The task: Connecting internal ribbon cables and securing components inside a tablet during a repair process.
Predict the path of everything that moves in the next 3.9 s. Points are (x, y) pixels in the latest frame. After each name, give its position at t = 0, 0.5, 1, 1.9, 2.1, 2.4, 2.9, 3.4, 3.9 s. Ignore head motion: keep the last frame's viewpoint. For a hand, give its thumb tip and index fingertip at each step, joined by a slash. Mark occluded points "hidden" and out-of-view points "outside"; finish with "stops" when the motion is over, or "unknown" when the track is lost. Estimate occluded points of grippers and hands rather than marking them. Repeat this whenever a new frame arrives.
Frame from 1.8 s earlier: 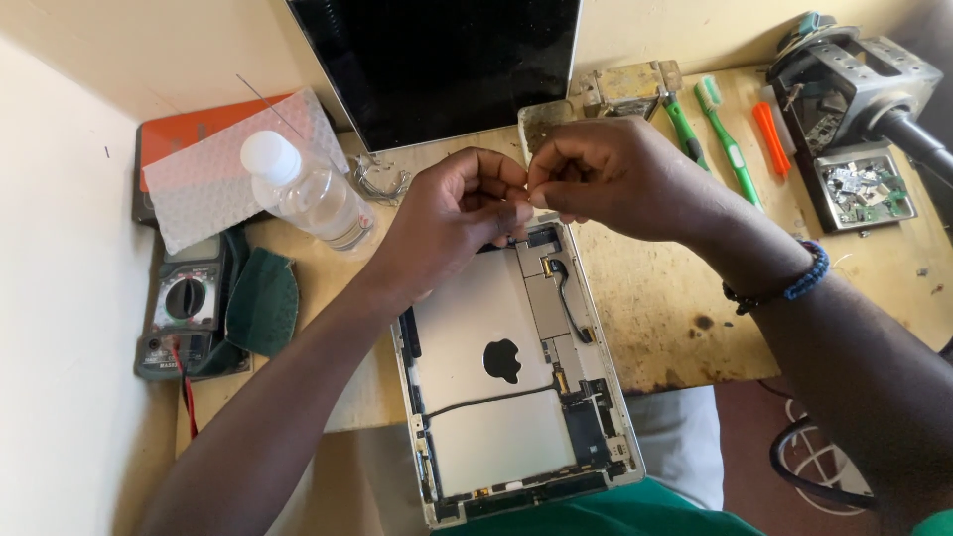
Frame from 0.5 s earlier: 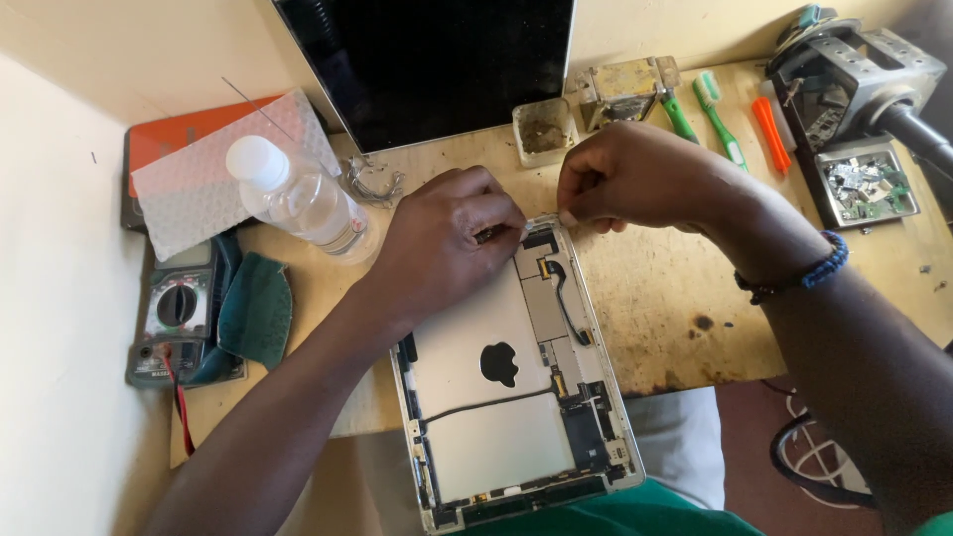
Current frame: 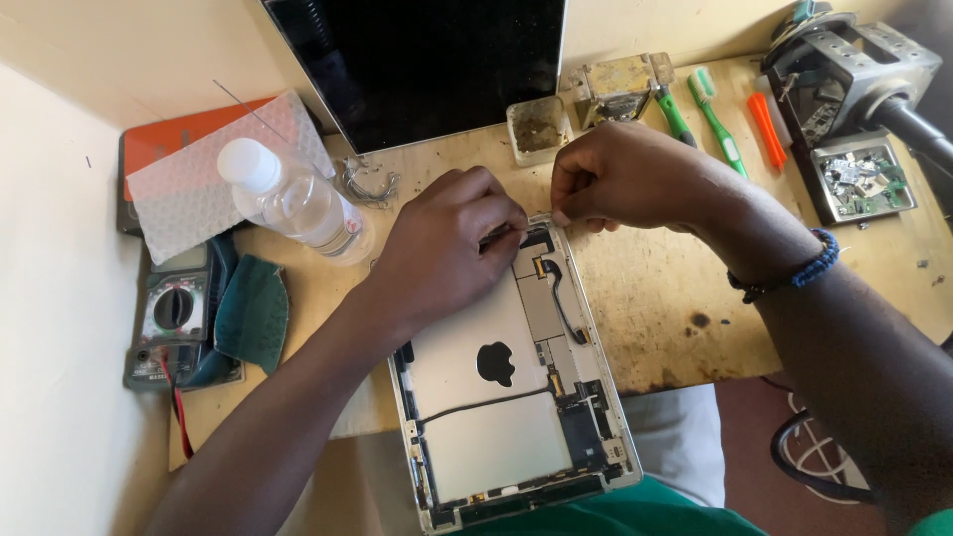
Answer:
green and black screwdriver: (675, 119) (675, 119) (675, 119) (675, 119) (675, 119) (675, 119) (678, 124) (576, 162) (557, 178)
left hand: (519, 233)/(517, 226) (514, 245)/(535, 236) (507, 248)/(532, 240) (518, 229)/(517, 215) (517, 230)/(517, 218) (510, 229)/(519, 222) (505, 230)/(515, 224) (492, 227)/(516, 219) (483, 226)/(516, 216)
right hand: (565, 210)/(567, 218) (564, 212)/(570, 216) (564, 213)/(568, 217) (557, 211)/(566, 218) (571, 189)/(578, 191) (697, 101)/(698, 100) (678, 143)/(701, 157) (582, 198)/(549, 176) (547, 207)/(533, 190)

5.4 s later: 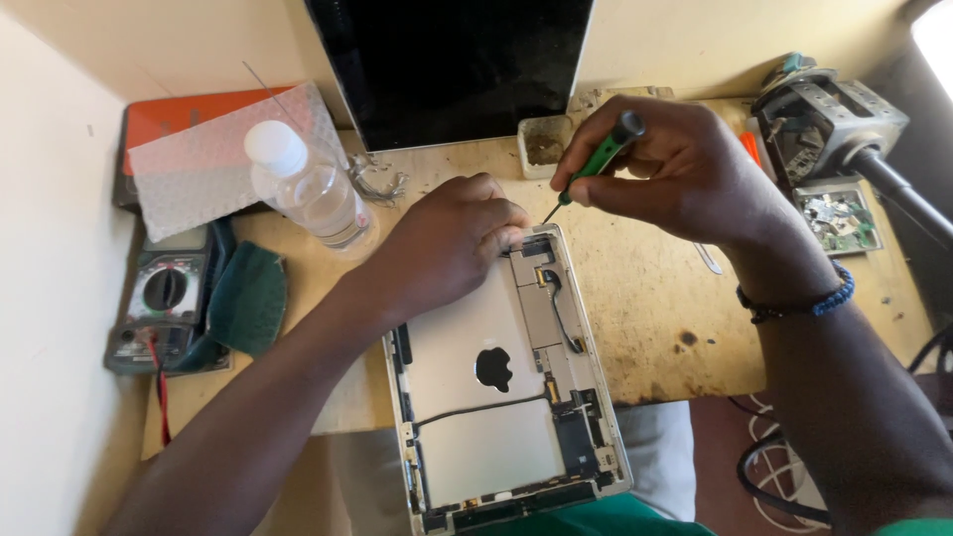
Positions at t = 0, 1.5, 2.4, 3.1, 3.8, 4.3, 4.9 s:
green and black screwdriver: (590, 168) (491, 151) (601, 100) (608, 107) (609, 114) (618, 111) (612, 166)
left hand: (513, 231)/(525, 223) (366, 170)/(434, 154) (504, 168)/(493, 154) (498, 164)/(493, 153) (502, 172)/(494, 163) (494, 175)/(489, 163) (523, 245)/(529, 239)
right hand: (573, 189)/(568, 174) (492, 165)/(496, 146) (605, 119)/(633, 90) (607, 128)/(633, 95) (607, 132)/(626, 103) (611, 122)/(633, 86) (592, 168)/(577, 133)

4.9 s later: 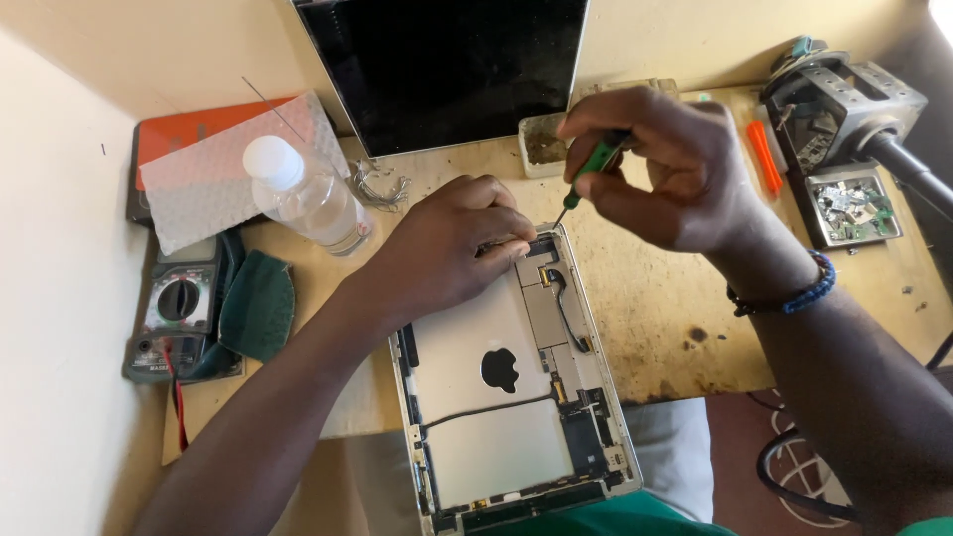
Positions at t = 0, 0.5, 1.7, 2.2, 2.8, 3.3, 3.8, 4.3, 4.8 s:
green and black screwdriver: (587, 174) (573, 192) (568, 199) (569, 192) (561, 207) (560, 200) (568, 184) (500, 153) (501, 158)
left hand: (523, 247)/(529, 241) (523, 244)/(530, 235) (520, 244)/(530, 236) (521, 245)/(528, 241) (514, 245)/(528, 236) (520, 249)/(531, 235) (519, 249)/(527, 234) (392, 144)/(423, 146) (402, 144)/(435, 150)
right hand: (586, 168)/(568, 134) (563, 190)/(551, 179) (559, 196)/(551, 192) (553, 195)/(565, 185) (561, 206)/(521, 187) (546, 227)/(523, 169) (547, 206)/(557, 190) (499, 160)/(502, 147) (489, 170)/(487, 161)

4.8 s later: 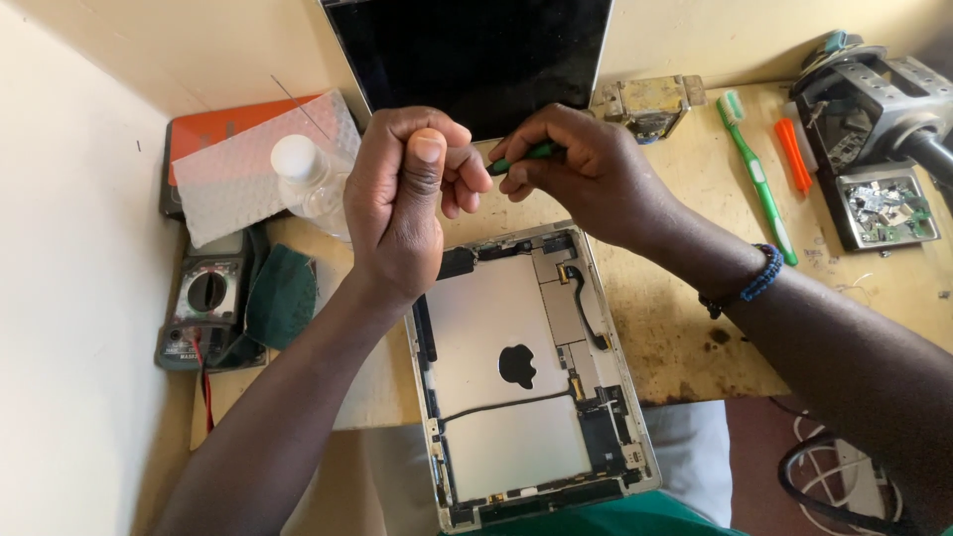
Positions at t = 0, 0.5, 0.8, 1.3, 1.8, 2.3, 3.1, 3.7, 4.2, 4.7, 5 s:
green and black screwdriver: (524, 155) (618, 96) (609, 106) (605, 108) (607, 108) (606, 111) (619, 118) (585, 184) (581, 189) (578, 187) (569, 188)
left hand: (430, 141)/(461, 147) (503, 171)/(504, 158) (522, 175)/(511, 161) (526, 177)/(513, 157) (516, 174)/(512, 154) (518, 174)/(513, 156) (521, 207)/(523, 207) (534, 225)/(537, 229) (536, 225)/(537, 229) (527, 226)/(538, 230) (511, 232)/(532, 227)
right hand: (512, 167)/(510, 157) (640, 93)/(654, 69) (630, 104)/(644, 80) (622, 107)/(638, 86) (625, 108)/(641, 87) (620, 114)/(636, 91) (605, 120)/(634, 65) (575, 183)/(563, 178) (569, 190)/(559, 191) (565, 190)/(562, 189) (583, 177)/(563, 185)

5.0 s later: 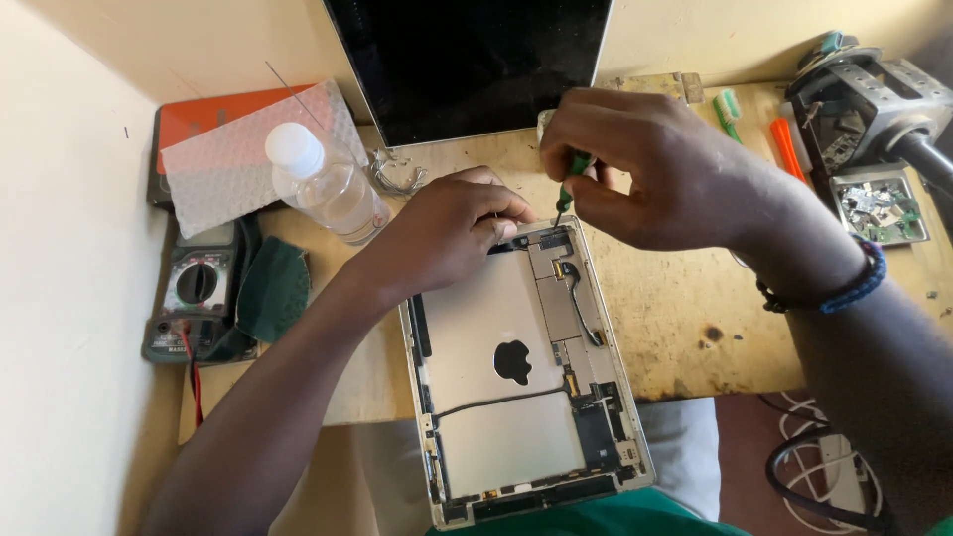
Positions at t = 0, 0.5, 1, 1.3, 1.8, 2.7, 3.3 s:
open silver tablet chassis: (524, 372) (524, 372) (524, 372) (524, 372) (524, 372) (525, 352) (527, 352)
green and black screwdriver: (570, 182) (568, 203) (575, 185) (571, 187) (577, 171) (652, 200) (646, 206)
left hand: (509, 227)/(530, 223) (499, 220)/(523, 224) (465, 200)/(517, 196) (474, 195)/(521, 200) (505, 238)/(527, 223) (528, 219)/(539, 210) (540, 255)/(545, 233)
right hand: (584, 171)/(564, 179) (557, 154)/(556, 169) (565, 198)/(527, 166) (562, 204)/(520, 155) (546, 187)/(536, 145) (680, 198)/(651, 190) (665, 213)/(648, 205)

